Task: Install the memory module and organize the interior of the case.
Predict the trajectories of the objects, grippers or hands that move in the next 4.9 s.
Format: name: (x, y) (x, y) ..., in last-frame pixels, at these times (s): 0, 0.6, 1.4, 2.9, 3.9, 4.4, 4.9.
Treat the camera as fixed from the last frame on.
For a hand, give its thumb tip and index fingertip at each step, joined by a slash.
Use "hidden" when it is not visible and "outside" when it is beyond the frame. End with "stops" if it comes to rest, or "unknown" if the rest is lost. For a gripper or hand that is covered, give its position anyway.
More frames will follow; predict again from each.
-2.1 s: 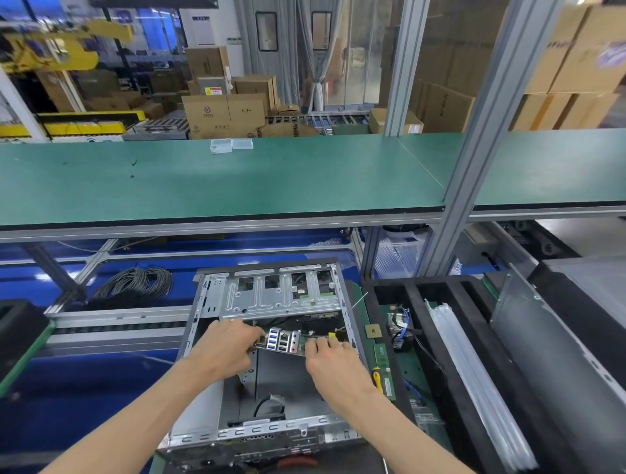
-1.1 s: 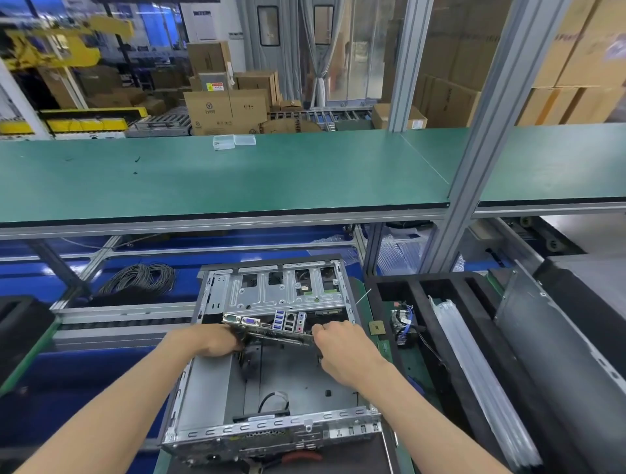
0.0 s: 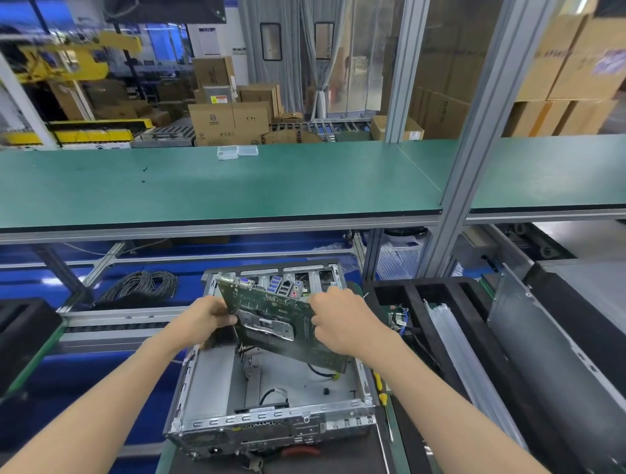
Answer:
green motherboard: (282, 324) (347, 262) (495, 330) (485, 358) (483, 358) (498, 358) (498, 358)
left hand: (234, 320)/(240, 322) (298, 242)/(310, 235) (456, 309)/(461, 305) (423, 334)/(426, 339) (388, 318)/(397, 320) (331, 316)/(339, 314) (281, 351)/(283, 353)
right hand: (317, 313)/(319, 312) (398, 260)/(414, 264) (540, 342)/(548, 348) (532, 380)/(544, 364) (510, 356)/(521, 341) (381, 325)/(384, 317) (312, 368)/(316, 355)

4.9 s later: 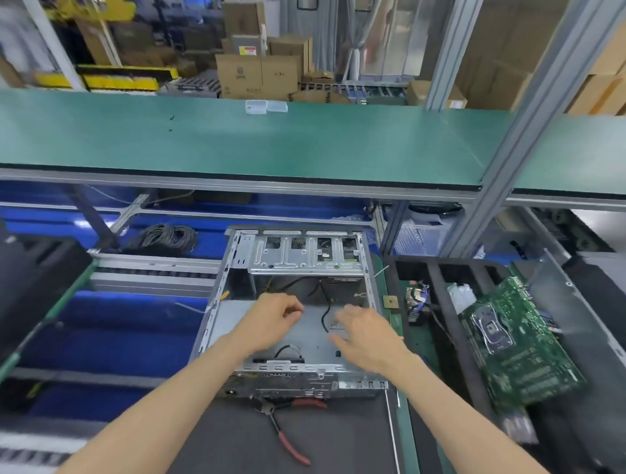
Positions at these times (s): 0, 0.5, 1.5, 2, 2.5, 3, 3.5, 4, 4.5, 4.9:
long orange-handled screwdriver: (389, 415) (389, 415) (389, 415) (389, 415) (392, 394) (403, 406) (415, 464) (299, 434) (273, 422) (274, 419)
small yellow-handled screwdriver: (396, 361) (396, 361) (396, 361) (396, 361) (398, 366) (429, 367) (436, 385) (382, 409) (342, 398) (334, 393)
left hand: (300, 310)/(302, 313) (282, 346)/(268, 369) (299, 332)/(294, 333) (372, 404)/(381, 400) (386, 414)/(397, 411) (410, 438)/(411, 442) outside (309, 462)/(325, 444) (294, 433)/(299, 434) (298, 416)/(303, 415)
right hand: (330, 330)/(334, 319) (317, 377)/(338, 360) (353, 344)/(353, 334) (412, 389)/(412, 389) (405, 392)/(410, 396) (426, 389)/(433, 399) (446, 411)/(456, 418) (399, 421)/(399, 418) (376, 412)/(362, 394) (369, 414)/(358, 394)

